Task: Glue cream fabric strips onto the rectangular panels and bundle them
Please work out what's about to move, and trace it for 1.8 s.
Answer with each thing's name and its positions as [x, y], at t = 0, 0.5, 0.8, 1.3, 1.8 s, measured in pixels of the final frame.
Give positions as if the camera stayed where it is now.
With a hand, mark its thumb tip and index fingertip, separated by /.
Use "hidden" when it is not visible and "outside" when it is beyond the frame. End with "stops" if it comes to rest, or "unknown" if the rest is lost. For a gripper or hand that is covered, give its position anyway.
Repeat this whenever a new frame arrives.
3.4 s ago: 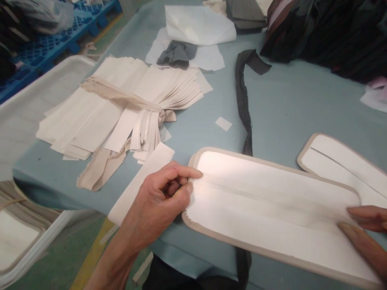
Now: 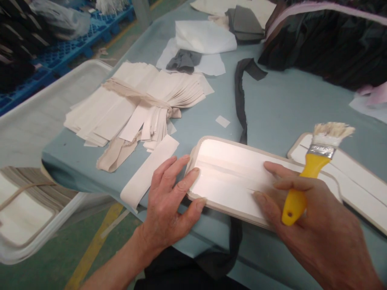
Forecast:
left hand: [197, 195]/[200, 173] [196, 191]/[202, 179] [195, 197]/[191, 165] [195, 195]/[196, 167] [177, 186]/[165, 162]

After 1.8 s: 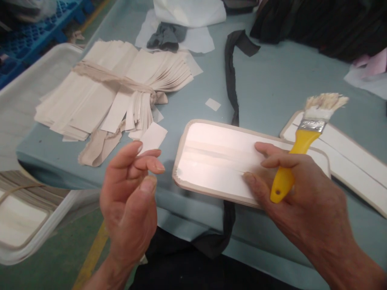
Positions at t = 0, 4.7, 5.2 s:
yellow-handled glue brush: [302, 144] [350, 165] [316, 162]
white rectangular panel with beige border and center slit: [346, 160] [251, 164] [253, 165]
left hand: [158, 174]/[142, 149] [182, 182]/[180, 175] [182, 181]/[181, 175]
right hand: [250, 171]/[263, 168] [291, 210]/[320, 205] unknown

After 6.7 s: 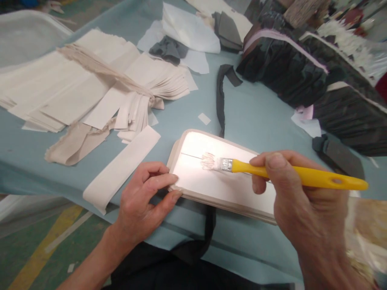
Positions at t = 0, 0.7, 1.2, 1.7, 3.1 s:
yellow-handled glue brush: [269, 172] [350, 200] [371, 211] [379, 211] [325, 246]
right hand: [267, 152]/[251, 169] [356, 187]/[327, 198] [375, 200]/[352, 215] [364, 191]/[344, 208] [381, 274]/[346, 269]

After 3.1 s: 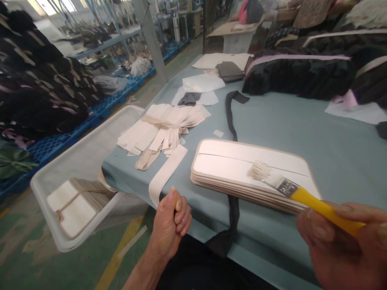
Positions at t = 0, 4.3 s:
yellow-handled glue brush: [308, 199] [33, 262]
right hand: [355, 211]/[330, 215] outside

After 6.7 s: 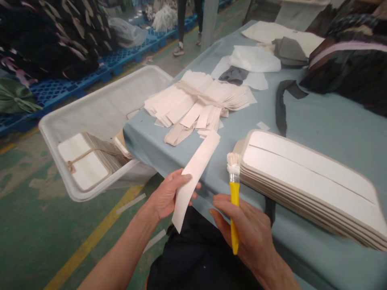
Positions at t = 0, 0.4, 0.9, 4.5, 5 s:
yellow-handled glue brush: [235, 197] [257, 214] [277, 229] hidden hidden
loose cream fabric strips: [195, 173] [212, 188] [222, 191] hidden hidden
left hand: [196, 177]/[194, 176] [210, 182]/[222, 174] [212, 174]/[225, 169] [202, 96]/[196, 96] unknown
right hand: [219, 206]/[215, 208] [233, 219]/[229, 223] [249, 239]/[247, 243] unknown

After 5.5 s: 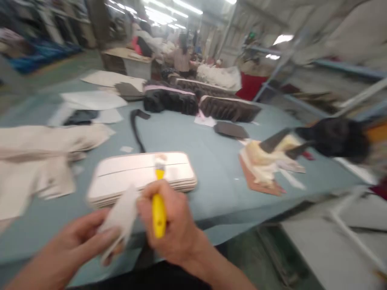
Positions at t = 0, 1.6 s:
loose cream fabric strips: [121, 217] [87, 220]
left hand: [136, 219]/[130, 228] [55, 235]/[69, 245]

